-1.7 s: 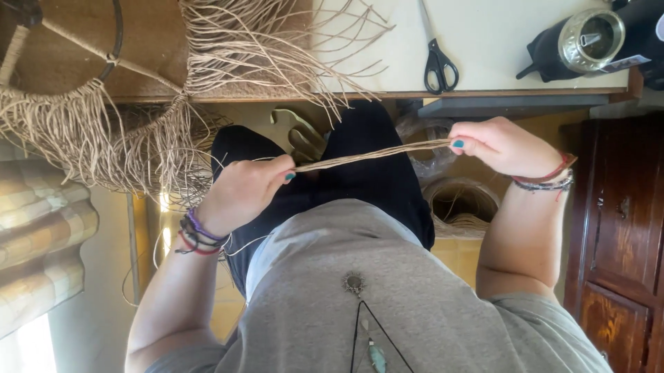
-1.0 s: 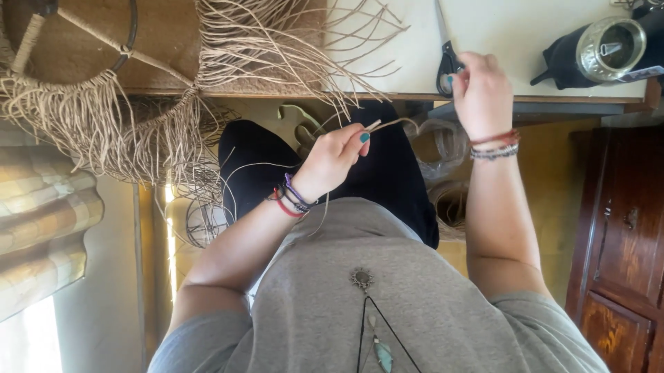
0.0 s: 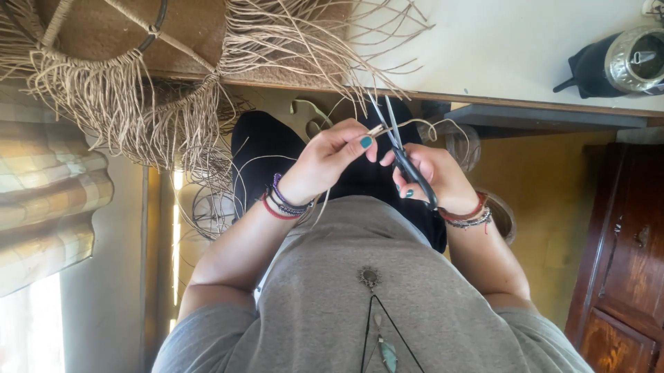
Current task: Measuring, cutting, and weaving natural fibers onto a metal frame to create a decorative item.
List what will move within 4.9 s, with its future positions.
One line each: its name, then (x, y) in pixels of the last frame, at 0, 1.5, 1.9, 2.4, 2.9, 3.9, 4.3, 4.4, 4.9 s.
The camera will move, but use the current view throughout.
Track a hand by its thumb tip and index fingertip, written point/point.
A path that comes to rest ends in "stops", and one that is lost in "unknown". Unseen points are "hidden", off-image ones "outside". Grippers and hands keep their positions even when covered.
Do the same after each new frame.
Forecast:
black-handled scissors: (398, 151) (463, 52) (460, 65) stops
bundle of tan fiber cords: (332, 186) (336, 190) (338, 182) (365, 156) (367, 147) (351, 143) (385, 107) (401, 77) (409, 121)
left hand: (367, 137)/(373, 158) (365, 150)/(374, 167) (353, 115)/(372, 129) (375, 124)/(397, 129) (370, 113)/(391, 121) (285, 53)/(302, 54) (109, 67)/(131, 58) (162, 68)/(182, 59) (387, 50)/outside
right hand: (399, 194)/(391, 167) (476, 78)/(477, 60) (405, 135)/(387, 142) (381, 143)/(367, 141) (388, 134)/(375, 133) (334, 177)/(319, 163) (460, 123)/(448, 131) (482, 95)/(470, 98) (399, 33)/(386, 46)

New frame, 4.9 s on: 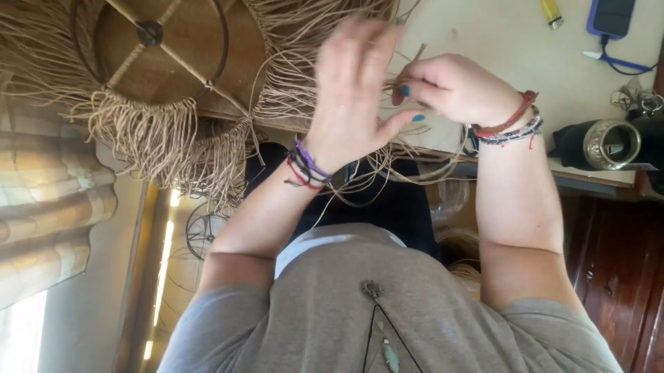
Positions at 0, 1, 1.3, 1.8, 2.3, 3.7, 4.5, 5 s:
bundle of tan fiber cords: (415, 155) (458, 31) (430, 61) stops
yellow measuring tape: (324, 153) (324, 153) (324, 153) (324, 153) (324, 153) (324, 153) (243, 215) (185, 202)
right hand: (418, 83)/(405, 92) outside (482, 62)/(476, 38) (314, 190)/(304, 190) (300, 167)/(293, 171) (353, 254)/(360, 241) (276, 243)/(270, 235) (273, 233)/(267, 232)

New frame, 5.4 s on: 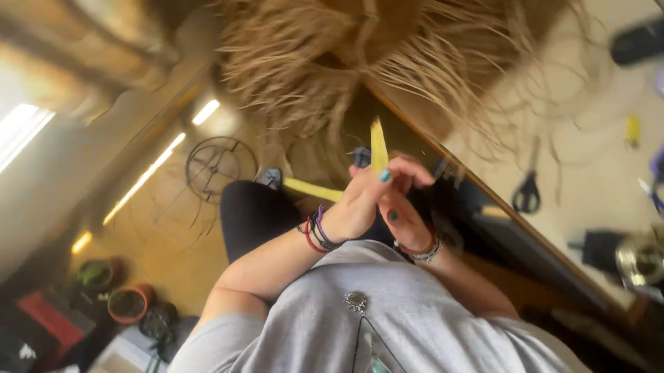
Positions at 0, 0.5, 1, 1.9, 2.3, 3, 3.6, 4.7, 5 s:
yellow measuring tape: (378, 153) (478, 203) (596, 242) (629, 329) (646, 332) (638, 327) (633, 334) (605, 312) (569, 286)
single tan fiber cord: hidden hidden hidden hidden hidden hidden hidden outside (600, 344)
left hand: (386, 171)/(428, 174) (539, 161)/(562, 183) outside outside outside outside outside outside (638, 344)/(645, 344)
right hand: (371, 209)/(380, 175) (516, 216)/(503, 224) (613, 259)/(597, 262) (496, 338)/(509, 330) (493, 297)/(495, 295) (488, 304)/(502, 309) (469, 305)/(471, 310) outside (633, 358)/(601, 345)

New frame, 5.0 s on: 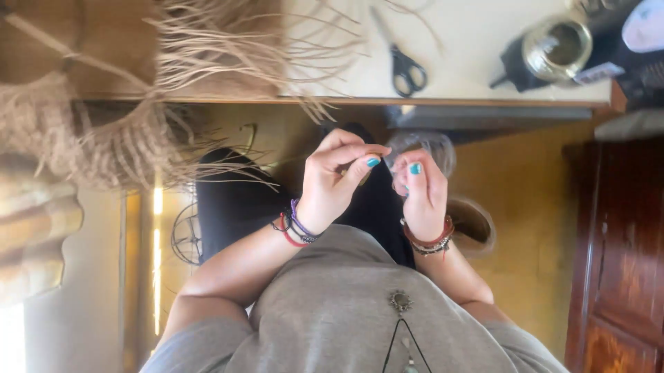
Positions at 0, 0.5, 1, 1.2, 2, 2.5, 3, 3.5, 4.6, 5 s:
yellow measuring tape: (371, 134) (247, 145) (195, 117) (175, 133) (205, 184) (196, 185) (255, 207) (274, 189) (294, 203) (283, 206)
single tan fiber cord: (392, 170) (262, 150) (210, 103) (194, 108) (204, 182) (196, 183) (249, 222) (271, 179) (169, 185) (163, 172)
left hand: (376, 155)/(385, 149) (245, 147)/(243, 130) (207, 109)/(193, 90) (182, 105)/(155, 80) (107, 148)/(82, 138) (55, 157)/(39, 156) (199, 188)/(184, 162) (230, 188)/(227, 192) (250, 204)/(253, 207) (196, 209)/(201, 208)
right hand: (416, 162)/(400, 168) (261, 157)/(258, 162) (209, 108)/(218, 123) (206, 114)/(208, 125) (298, 211)/(286, 203) (321, 209)/(318, 206) (310, 209)/(303, 206) (316, 177)/(306, 175) (340, 200)/(335, 203) (372, 201)/(365, 199)

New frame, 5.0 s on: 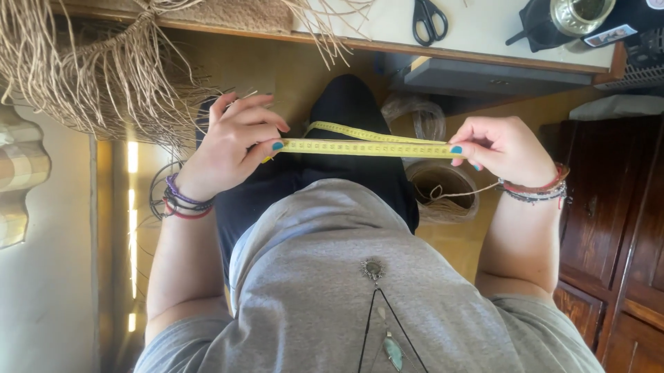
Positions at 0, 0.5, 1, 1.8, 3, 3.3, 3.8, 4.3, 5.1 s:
yellow measuring tape: (368, 148) (369, 156) (357, 144) (414, 153) (380, 149) (378, 149) (372, 149) (365, 148) (368, 166)
single tan fiber cord: (244, 97) (225, 149) (205, 95) (258, 136) (242, 127) hidden hidden hidden (259, 131)
left hand: (275, 143)/(280, 143) (366, 147)/(361, 150) (288, 137)/(279, 148) (398, 152)/(404, 133) (319, 140)/(310, 150) (308, 140)/(300, 148) (296, 140)/(288, 148) (296, 140)/(288, 148) (375, 146)/(378, 147)
right hand: (458, 151)/(450, 148) (379, 149)/(376, 153) (432, 135)/(427, 139) (436, 151)/(431, 153) (451, 145)/(443, 144) (457, 147)/(449, 146) (455, 146)/(447, 141) (438, 147)/(436, 146) (393, 148)/(388, 144)

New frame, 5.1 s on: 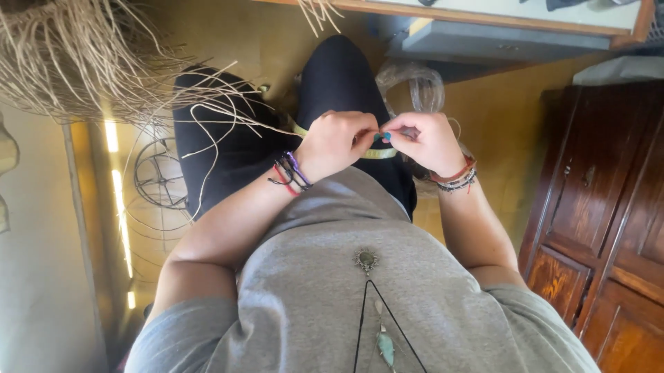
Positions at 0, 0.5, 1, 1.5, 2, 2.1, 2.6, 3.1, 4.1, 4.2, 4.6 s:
black-handled scissors: hidden outside outside (352, 150) (344, 158) (349, 153) outside outside stops
single tan fiber cord: (244, 122) (221, 138) (208, 151) (201, 157) (195, 147) (204, 149) (224, 161) (204, 157) (198, 180) (198, 180) (212, 187)
left hand: (371, 134)/(374, 136) (337, 126)/(340, 125) (316, 117)/(319, 118) (326, 121)/(327, 134) (327, 147)/(330, 171) (328, 146)/(330, 169) (345, 156)/(340, 169) (314, 129)/(326, 132) (320, 129)/(330, 124) (318, 124)/(327, 121) (298, 92)/(314, 91)
right hand: (390, 135)/(385, 131) outside (434, 27)/outside (355, 191)/(351, 151) (352, 184)/(353, 175) (355, 181)/(355, 172) (446, 12)/outside (366, 127)/(353, 141) (324, 149)/(309, 148) (333, 146)/(318, 146) (331, 117)/(314, 120)

